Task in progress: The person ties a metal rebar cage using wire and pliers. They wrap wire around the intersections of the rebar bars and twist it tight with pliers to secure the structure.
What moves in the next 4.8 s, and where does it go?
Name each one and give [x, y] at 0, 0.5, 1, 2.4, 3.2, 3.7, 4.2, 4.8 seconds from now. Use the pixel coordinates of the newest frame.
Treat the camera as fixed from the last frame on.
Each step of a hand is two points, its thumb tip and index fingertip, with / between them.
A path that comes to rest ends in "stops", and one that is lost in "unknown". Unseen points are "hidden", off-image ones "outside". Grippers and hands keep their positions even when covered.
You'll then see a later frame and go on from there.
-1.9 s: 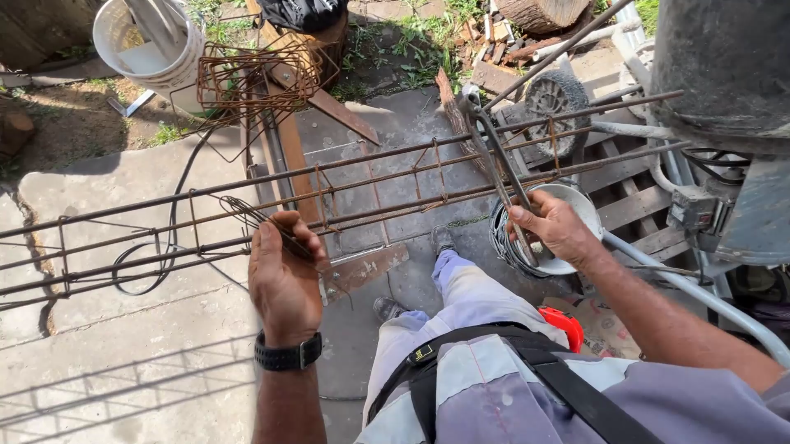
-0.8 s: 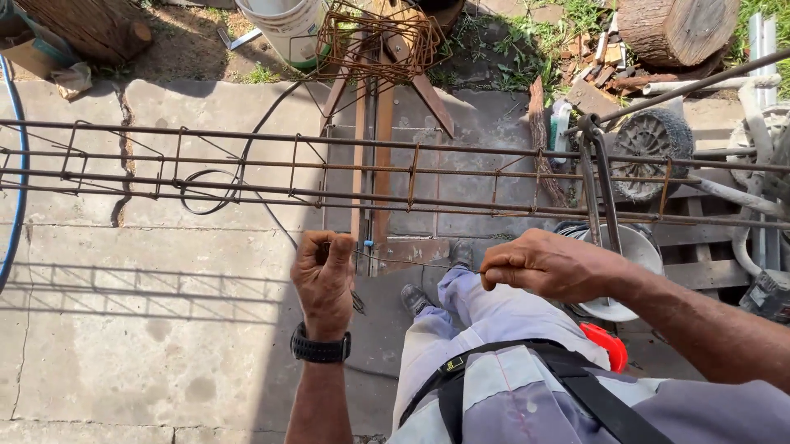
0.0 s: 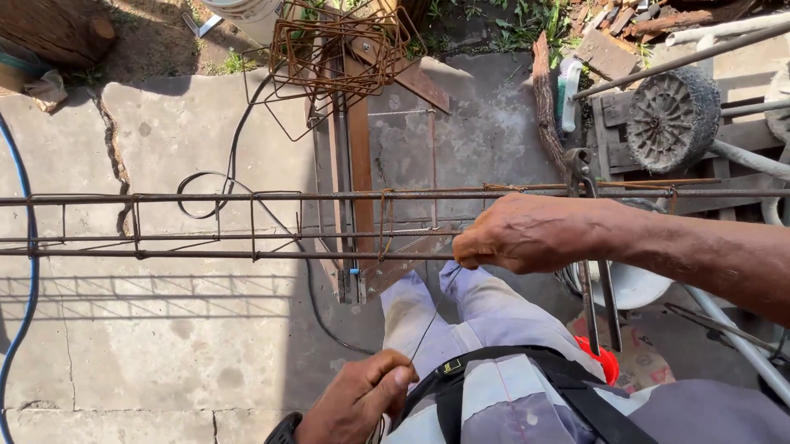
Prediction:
looped bundle of tie wire: [385, 413] [288, 389] [303, 344] [321, 335] [331, 313] [324, 337] [328, 334] [322, 342]
left hand: [406, 366]/[413, 386] [343, 264]/[347, 275] [370, 222]/[368, 232] [383, 203]/[391, 209] stops
right hand: [472, 261]/[482, 264] [386, 171]/[396, 185] [379, 173]/[385, 184] [372, 164]/[379, 166] [385, 211]/[386, 188] [395, 195]/[393, 185] [394, 206]/[405, 201] [369, 184]/[381, 185]

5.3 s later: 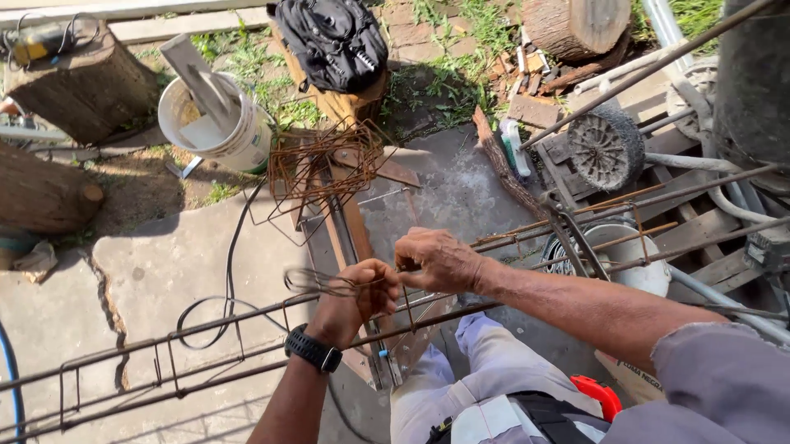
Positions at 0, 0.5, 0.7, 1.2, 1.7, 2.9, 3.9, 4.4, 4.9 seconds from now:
long steel pliers: [575, 244] [575, 244] [575, 244] [575, 244] [575, 244] [602, 276] [566, 257] [493, 185] [430, 186]
looped bundle of tie wire: [323, 284] [381, 238] [426, 171] [451, 164] [387, 268] hidden [357, 246] [305, 225] [315, 218]
left hand: [373, 276]/[397, 280] [398, 229]/[400, 232] [410, 229]/[413, 232] [400, 205]/[409, 230] [401, 279]/[386, 255] [397, 271]/[402, 263] [400, 252]/[406, 248] [381, 242]/[397, 235] [381, 243]/[403, 245]
right hand: [394, 275]/[408, 266] [399, 266]/[408, 265] [392, 265]/[403, 262] [397, 254]/[400, 259] [392, 259]/[407, 263] [559, 258]/[576, 224] [570, 281]/[585, 299] [533, 191]/[489, 170] [453, 159]/[400, 175]

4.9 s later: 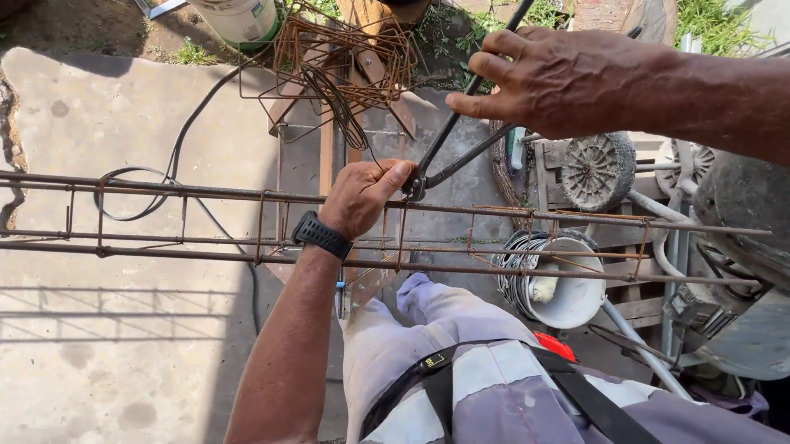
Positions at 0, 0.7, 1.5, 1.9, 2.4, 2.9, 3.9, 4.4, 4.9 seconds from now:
long steel pliers: [475, 123] [460, 124] [461, 127] [465, 130] [461, 133] [465, 135] [495, 122] [486, 133] [470, 125]
looped bundle of tie wire: [336, 107] [341, 104] [350, 115] [350, 112] [362, 107] [352, 88] hidden hidden hidden
left hand: [402, 164]/[417, 178] [403, 164]/[410, 184] [412, 171]/[421, 175] [412, 166]/[419, 177] [414, 165]/[399, 192] [399, 145]/[374, 113] [500, 154]/[487, 149] [539, 113]/[519, 96] [528, 130]/[505, 127]
right hand: [518, 102]/[454, 96] [495, 83]/[497, 70] [509, 45]/[502, 56] [510, 70]/[516, 74] [500, 70]/[520, 66] [513, 59]/[519, 69] [568, 138]/[496, 63] [565, 94]/[550, 91] [503, 15]/[515, 27]

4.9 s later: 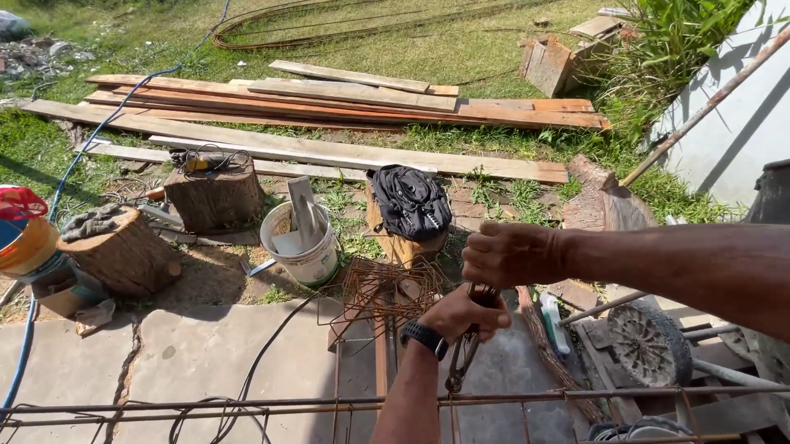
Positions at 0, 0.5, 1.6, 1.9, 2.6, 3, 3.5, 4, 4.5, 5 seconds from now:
long steel pliers: [473, 327] [495, 297] [547, 316] [632, 341] [701, 368] [683, 425] outside outside stops
looped bundle of tie wire: hidden hidden hidden hidden hidden [362, 377] [360, 384] [413, 415] [429, 428] [402, 419]
left hand: [513, 324]/[499, 324] [516, 291]/[496, 285] [519, 319]/[503, 328] [620, 374]/[598, 373] outside [325, 304]/[338, 345] [313, 313]/[330, 348] [386, 343]/[405, 373] [428, 402]/[409, 400] [428, 443]/[425, 432]
right hand: [475, 262]/[484, 267] [505, 278]/[516, 276] [548, 325]/[547, 319] [565, 307]/[551, 362] [643, 341]/[631, 353] [667, 405]/[671, 405] outside [492, 441]/outside outside outside

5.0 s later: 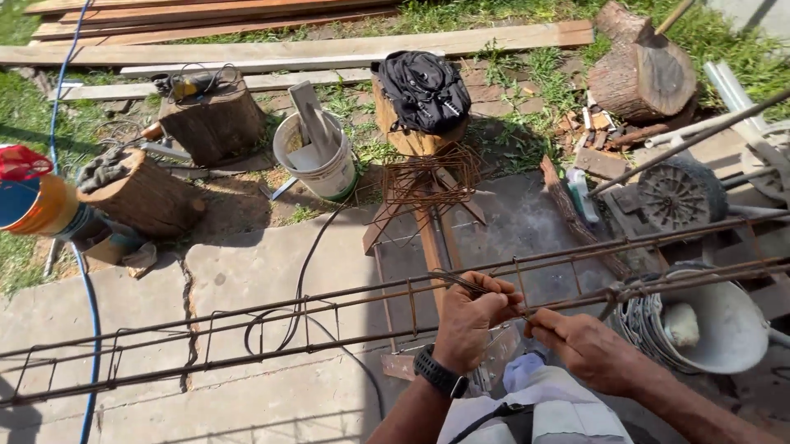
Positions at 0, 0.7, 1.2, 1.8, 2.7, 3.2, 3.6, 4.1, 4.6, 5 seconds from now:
looped bundle of tie wire: [472, 287] [503, 290] [489, 275] [547, 402] [397, 442] outside [383, 418] outside outside [362, 442]
left hand: [503, 300]/[500, 292] [535, 284]/[528, 283] [513, 250]/[511, 276] [597, 378]/[556, 402] [485, 378]/[466, 413] [438, 412]/outside [405, 396]/[409, 418] [352, 368]/[366, 367] [398, 288]/[403, 294] [400, 290]/[405, 291]
right hand: [534, 333]/[531, 338] [592, 306]/[591, 323] [660, 289]/[650, 283] [743, 321]/[704, 323] [511, 355]/[533, 335] [479, 389]/[458, 407] [436, 366]/[425, 379] [398, 269]/[424, 277] [401, 272]/[405, 275] [397, 268]/[400, 268]

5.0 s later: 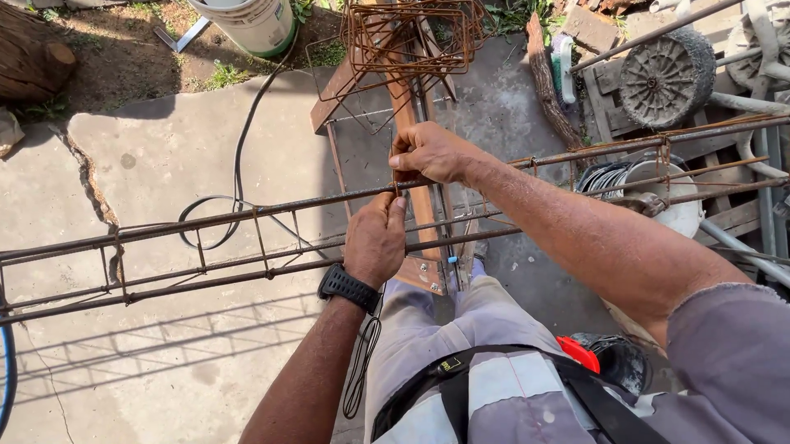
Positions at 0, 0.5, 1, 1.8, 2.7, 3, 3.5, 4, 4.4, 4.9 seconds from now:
looped bundle of tie wire: [360, 366] [363, 365] [368, 363] [368, 364] [371, 368] [355, 359] [423, 142] [544, 125] [395, 135] [408, 187]
left hand: [399, 198]/[400, 196] [397, 199]/[403, 197] [398, 197]/[404, 196] [399, 200]/[400, 197] [402, 202]/[401, 195] [399, 222]/[410, 216] [436, 122]/[441, 133] [475, 159]/[465, 160] [396, 114]/[399, 101] [418, 180]/[406, 173]
right hand: [390, 166]/[392, 166] [395, 185]/[397, 181] [409, 205]/[400, 189] [402, 197]/[421, 187] [397, 189]/[398, 175] [393, 188]/[402, 181] [400, 190]/[407, 189] [402, 157]/[398, 152] [411, 182]/[414, 189] [410, 180]/[430, 202]

